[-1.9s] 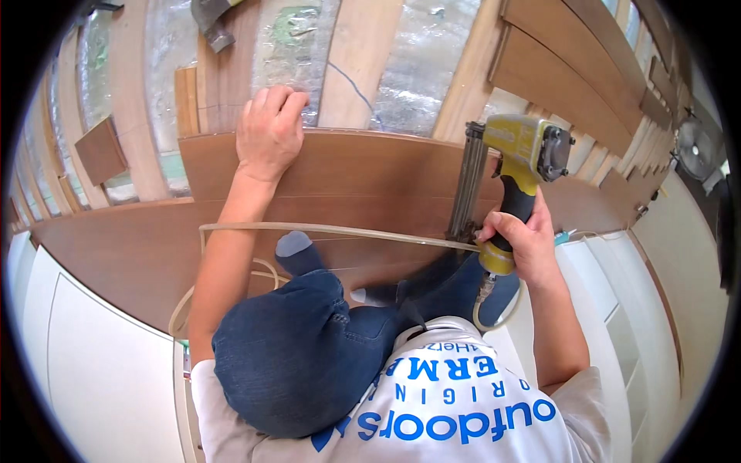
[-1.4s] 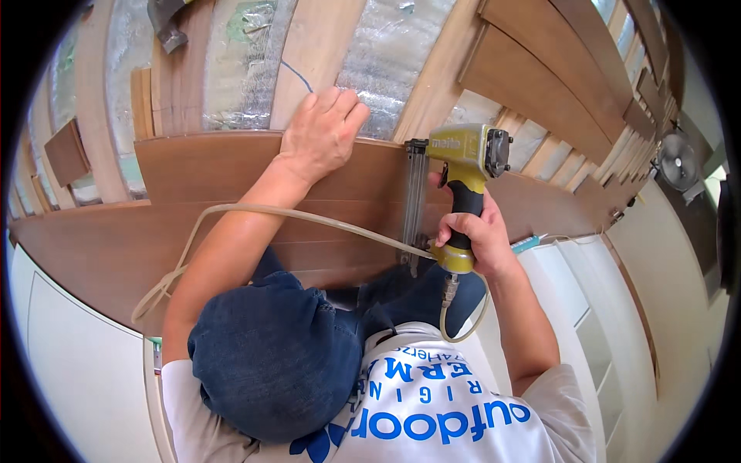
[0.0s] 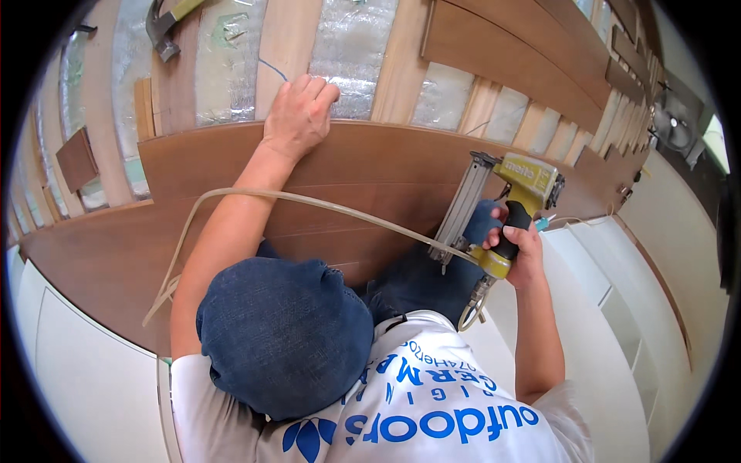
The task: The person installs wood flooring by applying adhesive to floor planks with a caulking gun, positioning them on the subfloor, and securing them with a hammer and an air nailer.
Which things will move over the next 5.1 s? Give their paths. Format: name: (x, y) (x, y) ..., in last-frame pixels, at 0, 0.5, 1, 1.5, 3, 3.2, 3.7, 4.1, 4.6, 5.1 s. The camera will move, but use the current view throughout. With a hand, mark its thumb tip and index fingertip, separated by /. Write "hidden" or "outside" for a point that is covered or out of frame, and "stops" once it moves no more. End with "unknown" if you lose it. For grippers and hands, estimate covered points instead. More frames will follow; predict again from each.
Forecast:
yellow air nailer: (509, 203) (506, 268) (512, 282) (512, 278) (518, 151) (514, 160) (522, 163) (552, 173) (553, 165) (556, 173)
beige air hose: (301, 200) (357, 233) (277, 235) (509, 164) stops
left hand: (325, 102)/(331, 100) (247, 236)/(245, 214) (80, 265)/(78, 257) (83, 261)/(92, 262) (390, 118)/(387, 117) (390, 118)/(386, 117) (389, 117)/(386, 115) (434, 142)/(433, 139) (471, 184)/(461, 177) (468, 185)/(461, 177)
right hand: (506, 228)/(502, 214) (506, 267)/(504, 252) (505, 264)/(501, 255) (511, 266)/(509, 261) (509, 185)/(498, 156) (503, 192)/(495, 168) (513, 193)/(506, 173) (543, 198)/(539, 181) (550, 188)/(542, 170) (552, 195)/(548, 180)

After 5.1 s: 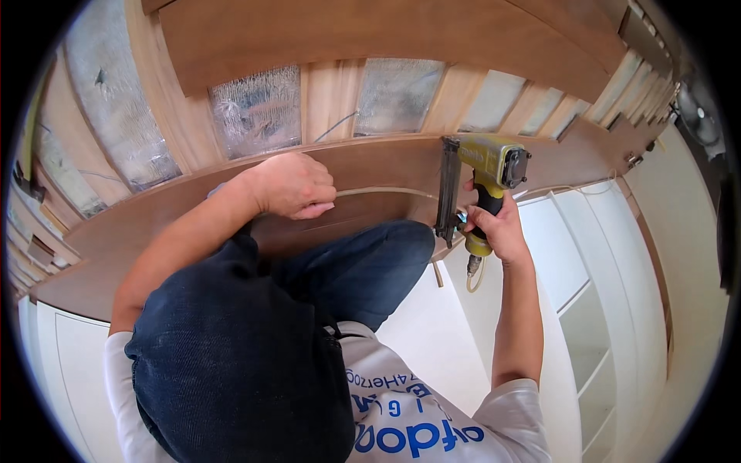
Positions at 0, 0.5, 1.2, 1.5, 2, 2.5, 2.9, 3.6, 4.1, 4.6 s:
yellow air nailer: (484, 182) (485, 172) (140, 97) hidden hidden hidden hidden hidden hidden hidden
left hand: (327, 208)/(315, 200) (326, 205)/(315, 197) (152, 141)/(141, 77) unknown
right hand: (472, 211)/(474, 184) (477, 202)/(473, 173) (264, 252)/(298, 115) (388, 225)/(411, 195) (407, 257)/(421, 254) (405, 253)/(419, 248) (404, 257)/(420, 251) (405, 270)/(417, 264) (422, 237)/(434, 225) outside

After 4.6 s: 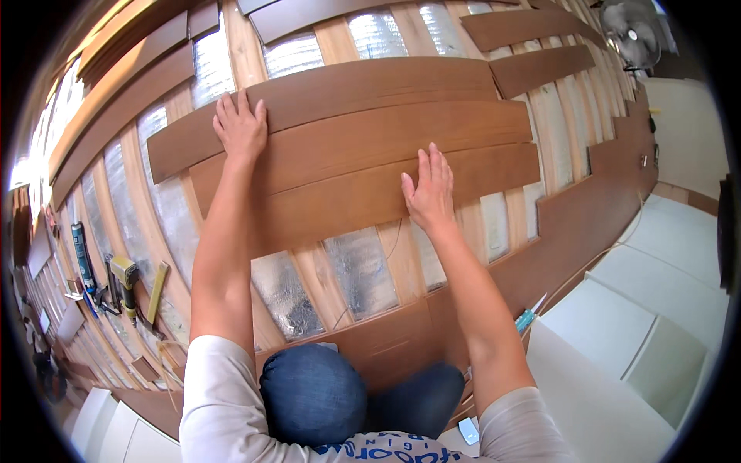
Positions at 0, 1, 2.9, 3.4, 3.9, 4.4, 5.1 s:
teal caulking gun: (527, 318) (527, 318) (527, 318) (518, 321) (576, 337) (468, 355) (501, 335)
brown floor plank: (318, 12) outside (433, 269) (407, 280) stops
left hand: (270, 106)/(250, 90) (283, 123)/(266, 101) (361, 272)/(341, 270) (243, 357)/(242, 345) (251, 402)/(247, 386) (445, 389)/(454, 361) (428, 294)/(419, 271)
right hand: (410, 182)/(426, 158) (370, 15)/(376, 24) (515, 354)/(524, 350) (498, 330)/(511, 332) (580, 352)/(571, 334) (504, 397)/(465, 399) (541, 440)/(521, 394)

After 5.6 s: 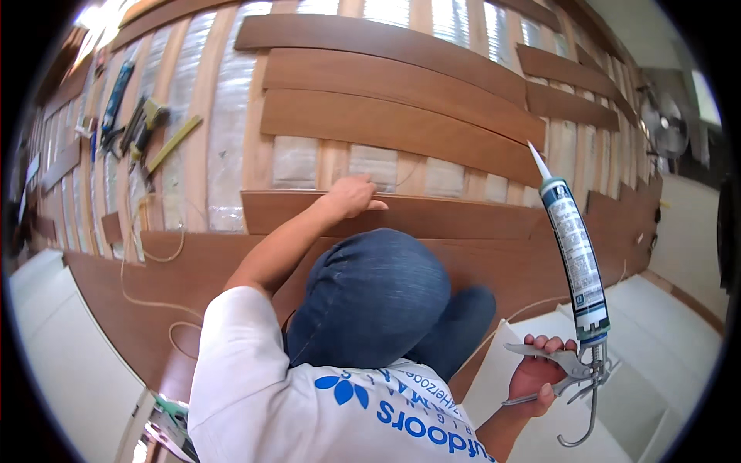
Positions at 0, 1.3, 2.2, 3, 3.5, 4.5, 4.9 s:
teal caulking gun: (578, 272) (559, 354) (513, 383) (540, 375) (542, 374) (525, 395) (549, 386)
brown floor plank: (399, 215) (395, 191) (263, 165) (390, 235) (394, 236) (386, 220) (409, 123)
left hand: (379, 208)/(359, 195) (349, 208)/(337, 184) (219, 195)/(218, 190) (326, 264)/(273, 238) (327, 269)/(271, 244) (317, 255)/(264, 238) (245, 216)/(206, 183)
right hand: (548, 390)/(569, 336) (526, 427)/(545, 401) (499, 448)/(519, 433) (519, 440)/(536, 421) (525, 440)/(540, 425) (520, 453)/(522, 437) outside/(529, 438)

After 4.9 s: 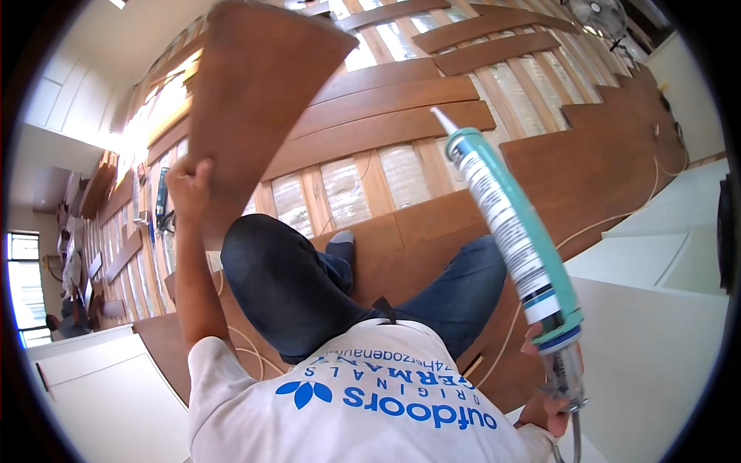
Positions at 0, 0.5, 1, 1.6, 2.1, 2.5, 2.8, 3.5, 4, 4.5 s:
teal caulking gun: (523, 249) (556, 179) (442, 105) outside (244, 63) (289, 116) (315, 149) (369, 177) (397, 182) (425, 184)
brown floor plank: (249, 104) (193, 106) (178, 88) (179, 74) (177, 82) (174, 97) (168, 121) (175, 155) (191, 176) (194, 179)
left hand: (205, 156)/(198, 159) (102, 121)/(124, 88) (155, 112)/(185, 84) (156, 108)/(197, 78) (155, 112)/(195, 83) (150, 126)/(184, 102) (138, 144)/(162, 114) (128, 179)/(139, 150) (127, 204)/(141, 168) (127, 210)/(137, 167)
right hand: (549, 411)/(556, 354) (558, 347)/(578, 292) (532, 393)/(525, 325) (468, 341)/(455, 224) (425, 358)/(393, 277) (440, 293)/(393, 268) (440, 265)/(400, 241) (451, 241)/(431, 228) (462, 229)/(448, 220) (477, 225)/(465, 218)

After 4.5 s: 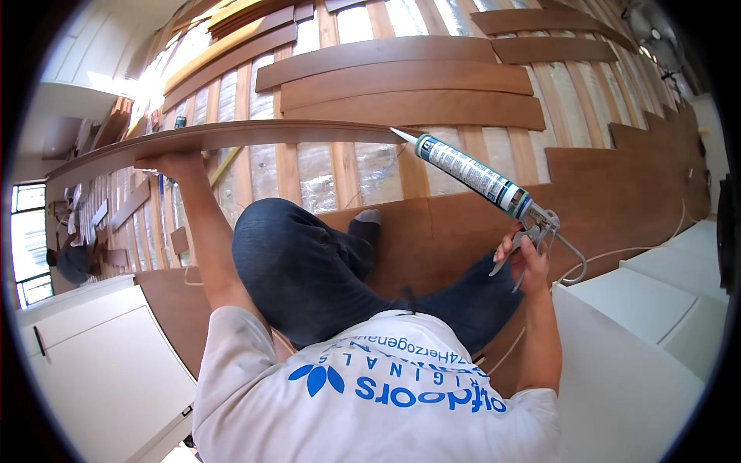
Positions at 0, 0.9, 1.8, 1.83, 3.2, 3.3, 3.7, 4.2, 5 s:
teal caulking gun: (480, 182) (502, 182) (525, 192) (544, 192) (484, 393) (483, 394) (482, 386) stops
brown floor plank: (214, 135) (226, 134) (259, 123) (261, 123) (307, 85) (314, 85) (328, 83) (294, 61) (235, 83)
left hand: (133, 169)/(148, 119) (134, 175)/(154, 119) (127, 160)/(146, 113) (127, 159)/(144, 113) (151, 55)/(156, 38) (156, 51)/(164, 34) (174, 39)/(194, 18) (262, 63)/(287, 47) (179, 23)/(205, 18)
right hand: (526, 239)/(514, 227) (527, 233)/(517, 223) (465, 253)/(484, 217) (471, 253)/(495, 219) (450, 429)/(456, 420) (440, 424)/(448, 415) (433, 394)/(445, 389) (424, 391)/(442, 387) (420, 390)/(439, 394)

